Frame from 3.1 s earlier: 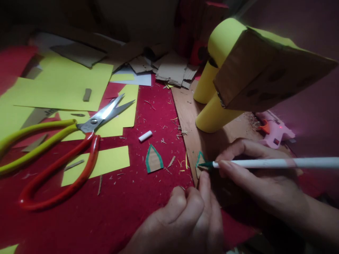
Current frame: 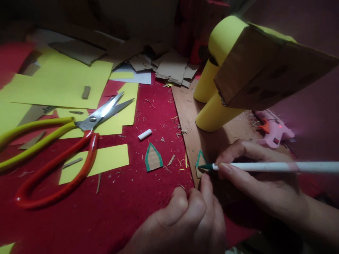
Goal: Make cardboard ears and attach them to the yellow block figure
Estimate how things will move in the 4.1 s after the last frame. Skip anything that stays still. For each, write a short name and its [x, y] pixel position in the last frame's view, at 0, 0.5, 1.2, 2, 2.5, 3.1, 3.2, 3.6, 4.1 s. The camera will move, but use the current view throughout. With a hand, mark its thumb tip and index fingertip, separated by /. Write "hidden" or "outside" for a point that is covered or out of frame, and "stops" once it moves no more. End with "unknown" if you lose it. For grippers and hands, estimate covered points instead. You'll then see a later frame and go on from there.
white marker with green tip: [269, 167] [267, 169] [265, 167] [264, 166] [263, 164] [263, 162] [264, 162] [264, 166] [274, 159]
left hand: [214, 222]/[213, 197] [213, 224]/[212, 198] [216, 225]/[213, 198] [215, 223]/[212, 198] [214, 227]/[213, 197] [214, 228]/[213, 197] [215, 227]/[212, 195] [215, 227]/[213, 198] [215, 230]/[214, 218]
right hand: [219, 162]/[224, 170] [216, 166]/[219, 173] [217, 164]/[221, 173] [217, 163]/[222, 172] [217, 160]/[223, 170] [217, 158]/[222, 167] [217, 157]/[222, 166] [218, 161]/[222, 170] [224, 156]/[233, 165]

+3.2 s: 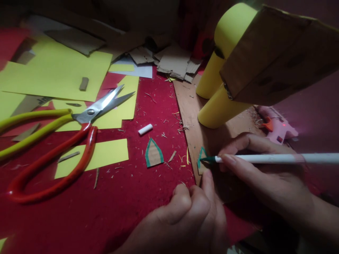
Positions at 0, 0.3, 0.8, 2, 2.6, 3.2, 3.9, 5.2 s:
white marker with green tip: [270, 159] [270, 163] [281, 156] [291, 153] [288, 170] [282, 171] [281, 173] [285, 170]
left hand: [216, 224]/[213, 192] [216, 225]/[214, 195] [217, 228]/[215, 216] [207, 148]/[206, 149] [204, 155]/[202, 149] [202, 154]/[201, 148] stops
right hand: [220, 154]/[225, 163] [221, 158]/[225, 167] [228, 153]/[237, 162] [232, 157]/[242, 166] [225, 166]/[231, 175] [220, 167]/[224, 172] [219, 170]/[226, 179] [221, 166]/[230, 177]

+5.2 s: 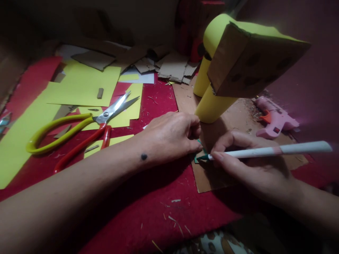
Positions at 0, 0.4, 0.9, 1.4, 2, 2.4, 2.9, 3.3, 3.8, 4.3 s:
white marker with green tip: [264, 152] [261, 155] [263, 153] [266, 151] [264, 151] [265, 151] [264, 152] [265, 152] [277, 142] [269, 142]
left hand: [197, 145]/[197, 141] [197, 146]/[196, 141] [197, 146]/[197, 140] [198, 145]/[197, 140] [197, 145]/[197, 141] [197, 145]/[196, 141] [197, 146]/[197, 141] [197, 144]/[196, 140] [194, 130]/[195, 134] [210, 195]/[207, 169]
right hand: [212, 153]/[219, 161] [211, 158]/[218, 166] [212, 152]/[215, 159] [213, 153]/[220, 161] [211, 153]/[218, 161] [212, 155]/[220, 164] [211, 156]/[219, 163] [213, 152]/[218, 160] [225, 143]/[234, 152] [219, 144]/[224, 151]

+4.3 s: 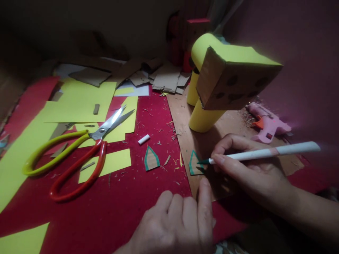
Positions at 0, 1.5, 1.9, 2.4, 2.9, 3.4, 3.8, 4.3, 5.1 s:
white marker with green tip: [258, 154] [251, 161] [252, 158] [251, 160] [249, 158] [250, 155] stops
left hand: [207, 208]/[203, 181] [198, 196]/[198, 173] [197, 196]/[196, 171] [202, 193]/[197, 170] [198, 193]/[197, 170] [195, 195]/[196, 170] [194, 194]/[195, 169] [193, 196]/[195, 171] [196, 195]/[195, 169]
right hand: [212, 155]/[217, 163] [205, 160]/[209, 168] [207, 159]/[210, 166] [205, 160]/[209, 169] [205, 159]/[207, 165] [204, 156]/[206, 162] [204, 154]/[207, 161] [205, 153]/[207, 160] [204, 150]/[207, 157]

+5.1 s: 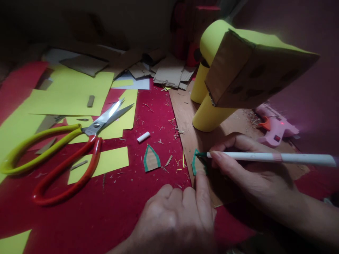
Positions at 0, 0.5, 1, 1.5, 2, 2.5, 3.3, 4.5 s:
white marker with green tip: [266, 157] [267, 154] [268, 154] [274, 150] [269, 156] [265, 155] [268, 156] [270, 156]
left hand: [199, 198]/[198, 171] [206, 198]/[198, 172] [200, 197]/[200, 171] [209, 199]/[200, 172] [207, 198]/[199, 171] [208, 202]/[200, 175] [204, 199]/[200, 172] [206, 200]/[199, 172]
right hand: [211, 152]/[214, 159] [214, 149]/[216, 156] [215, 151]/[217, 157] [217, 145]/[221, 152] [215, 150]/[218, 157] [214, 150]/[216, 158] [214, 152]/[217, 161] [216, 152]/[220, 161]

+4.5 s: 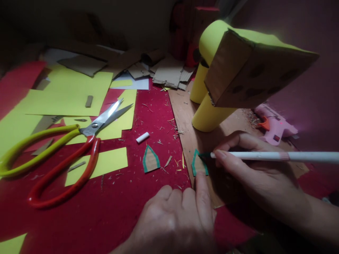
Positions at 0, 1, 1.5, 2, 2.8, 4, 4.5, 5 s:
white marker with green tip: [270, 156] [272, 157] [272, 157] [270, 156] [279, 151] [295, 172] [293, 170] [290, 168]
left hand: [206, 200]/[199, 173] [204, 200]/[200, 173] [208, 201]/[200, 172] [213, 204]/[200, 173] [210, 203]/[201, 172] [225, 244]/[213, 248] [206, 240]/[192, 245] [145, 133]/[144, 132]

